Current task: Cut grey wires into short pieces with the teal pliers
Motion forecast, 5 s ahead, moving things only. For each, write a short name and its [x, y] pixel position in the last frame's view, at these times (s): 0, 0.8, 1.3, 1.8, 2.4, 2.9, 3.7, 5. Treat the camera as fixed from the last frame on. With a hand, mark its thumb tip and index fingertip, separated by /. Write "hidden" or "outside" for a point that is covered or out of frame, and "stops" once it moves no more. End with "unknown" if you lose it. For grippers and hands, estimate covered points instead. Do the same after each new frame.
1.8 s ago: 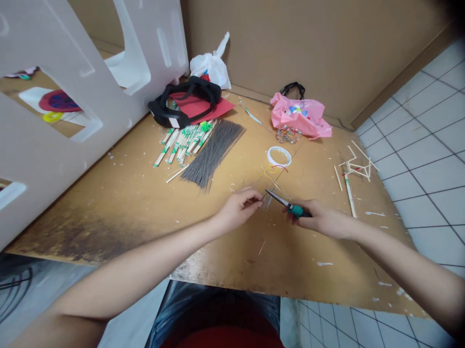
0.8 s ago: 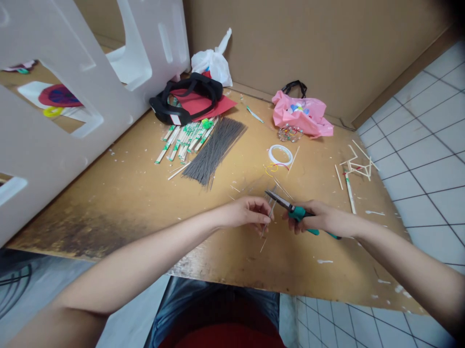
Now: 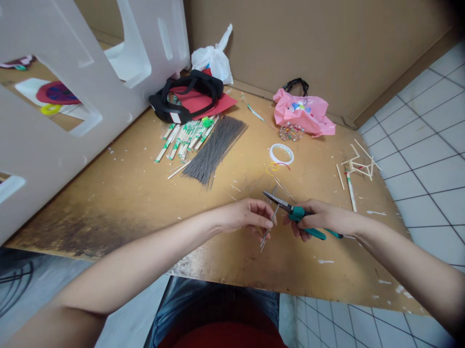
teal-handled pliers: [296, 213] [296, 213] [296, 213] [296, 213] [295, 213] [296, 213] [295, 214] [284, 234]
grey wire: [277, 207] [277, 208] [277, 207] [277, 207] [276, 208] [276, 208] [276, 208] [277, 193]
left hand: [277, 226]/[275, 223] [276, 226]/[274, 223] [277, 227]/[275, 224] [276, 226]/[275, 223] [276, 227]/[274, 223] [276, 227]/[274, 223] [275, 226]/[274, 223] [276, 209]/[271, 207]
right hand: [300, 227]/[290, 228] [299, 227]/[292, 229] [298, 227]/[291, 229] [298, 227]/[290, 228] [297, 226]/[293, 228] [297, 226]/[297, 233] [297, 228]/[295, 230] [291, 245]/[290, 246]

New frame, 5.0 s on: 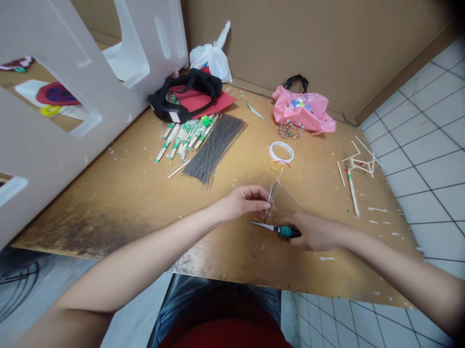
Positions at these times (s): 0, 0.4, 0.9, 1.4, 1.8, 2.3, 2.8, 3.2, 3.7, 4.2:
teal-handled pliers: [284, 231] [285, 234] [292, 248] [303, 234] [312, 208] [301, 206] [298, 208] stops
grey wire: [276, 190] [275, 191] [274, 191] [275, 193] [274, 195] [272, 197] [277, 204] stops
left hand: [276, 207]/[271, 205] [275, 212]/[271, 209] [265, 203]/[263, 205] [268, 202]/[263, 199] [275, 213]/[273, 209] [275, 213]/[271, 209] [277, 220]/[275, 217] stops
right hand: [292, 242]/[290, 243] [294, 249]/[287, 251] [306, 262]/[301, 262] [313, 247]/[307, 246] [312, 221]/[302, 219] [305, 219]/[292, 218] [303, 220]/[294, 223] [301, 220]/[297, 226] [299, 221]/[296, 226] [297, 220]/[293, 223]

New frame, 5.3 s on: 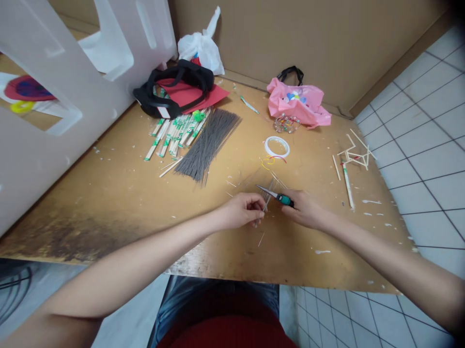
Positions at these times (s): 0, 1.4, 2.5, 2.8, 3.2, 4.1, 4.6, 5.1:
teal-handled pliers: [285, 200] [289, 189] [330, 184] [332, 184] [332, 184] [335, 182] stops
bunch of short grey wire pieces: [265, 192] [265, 192] [265, 192] [266, 187] [266, 185] [266, 179] [272, 174] [271, 176]
left hand: [269, 216]/[264, 212] [271, 218]/[264, 213] [268, 182]/[260, 186] [272, 192]/[261, 184] [260, 185]/[261, 190] [271, 185]/[268, 188] [281, 175]/[272, 186] [281, 179]/[272, 189]
right hand: [285, 206]/[283, 206] [285, 192]/[287, 194] [336, 192]/[319, 184] [337, 191]/[321, 182] [335, 189]/[317, 182] [337, 189]/[326, 180] stops

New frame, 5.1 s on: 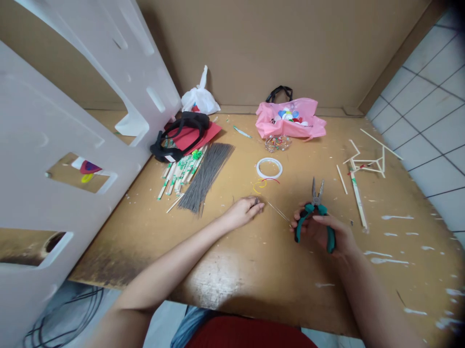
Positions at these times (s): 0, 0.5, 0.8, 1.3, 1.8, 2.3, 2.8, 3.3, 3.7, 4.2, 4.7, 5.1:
teal-handled pliers: [316, 209] [329, 205] [329, 206] [324, 207] [326, 208] [325, 206] [327, 205] [328, 207] [323, 205] [318, 207] [314, 208] [314, 206]
bunch of short grey wire pieces: [259, 201] [246, 198] [227, 186] [252, 195] [242, 195] [250, 173] [261, 172] [267, 169] stops
left hand: [264, 206]/[260, 215] [248, 206]/[245, 210] [229, 194]/[228, 198] [244, 205]/[245, 205] [242, 198]/[241, 201] [251, 175]/[249, 177] [262, 172]/[260, 172] [212, 168]/[214, 170] [212, 187]/[211, 185] [211, 189]/[211, 185] [209, 188]/[212, 188] [217, 185]/[215, 184]
right hand: [315, 217]/[304, 206] [328, 212]/[317, 202] [325, 214]/[315, 204] [322, 215]/[313, 204] [323, 215]/[313, 204] [322, 214]/[312, 203] [323, 214]/[313, 203] [319, 210]/[314, 206] [312, 210]/[312, 202] [315, 208]/[318, 198] [309, 208]/[311, 197] [245, 217]/[246, 220]

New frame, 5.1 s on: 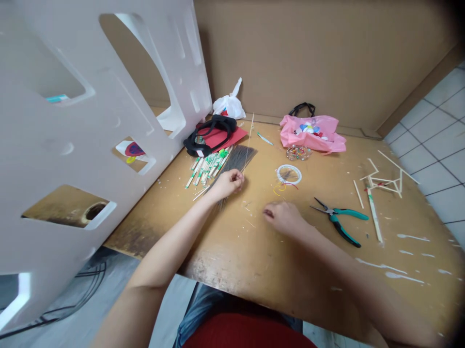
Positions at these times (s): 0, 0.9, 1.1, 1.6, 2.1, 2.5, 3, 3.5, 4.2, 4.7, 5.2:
teal-handled pliers: [333, 214] [333, 214] [333, 214] [333, 214] [333, 214] [333, 214] [333, 214] [334, 217] [326, 204] [314, 203] [312, 204]
long grey wire: [248, 147] [230, 150] [258, 169] [269, 152] [275, 150] [286, 144] [281, 131] [286, 143] [298, 169] [303, 181] [302, 185]
short grey wire piece: hidden [269, 199] [275, 195] [279, 196] [279, 197] [285, 196] [285, 194] [282, 194] [285, 197] [287, 208] [287, 210]
left hand: [244, 182]/[242, 181] [245, 182]/[242, 181] [266, 188]/[262, 185] [280, 186]/[274, 183] [284, 187]/[279, 184] [287, 187]/[287, 183] [289, 188]/[285, 186] [289, 189]/[284, 186] [291, 197]/[288, 195] [295, 205]/[293, 203] [297, 206]/[295, 205]
right hand: [267, 214]/[266, 217] [272, 212]/[269, 211] [277, 209]/[273, 211] [280, 208]/[277, 210] [279, 209]/[276, 210] [284, 205]/[281, 205] [295, 203]/[288, 200] [340, 235]/[333, 207] [333, 218]/[321, 212] [319, 217]/[308, 214] [318, 217]/[311, 216]

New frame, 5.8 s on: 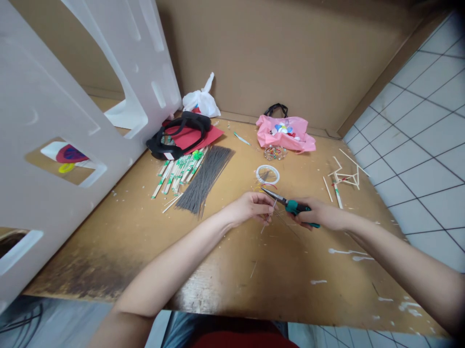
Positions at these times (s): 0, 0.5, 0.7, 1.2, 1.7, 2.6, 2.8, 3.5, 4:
teal-handled pliers: [292, 206] [288, 208] [287, 209] [286, 218] [285, 228] [284, 232] [284, 242] [307, 217] [302, 208]
long grey wire: [282, 187] [283, 175] [285, 168] [278, 169] [279, 170] [279, 172] [263, 170] [265, 171] [281, 186]
short grey wire piece: [270, 214] [267, 216] [266, 215] [264, 200] [268, 207] [271, 209] [261, 193] [261, 200] [272, 211]
left hand: [279, 211]/[275, 208] [277, 215]/[272, 211] [275, 218]/[271, 215] [271, 192]/[265, 190] [275, 202]/[270, 198] [275, 205]/[273, 203] [266, 194]/[262, 193] [266, 201]/[263, 197] [278, 214]/[277, 211]

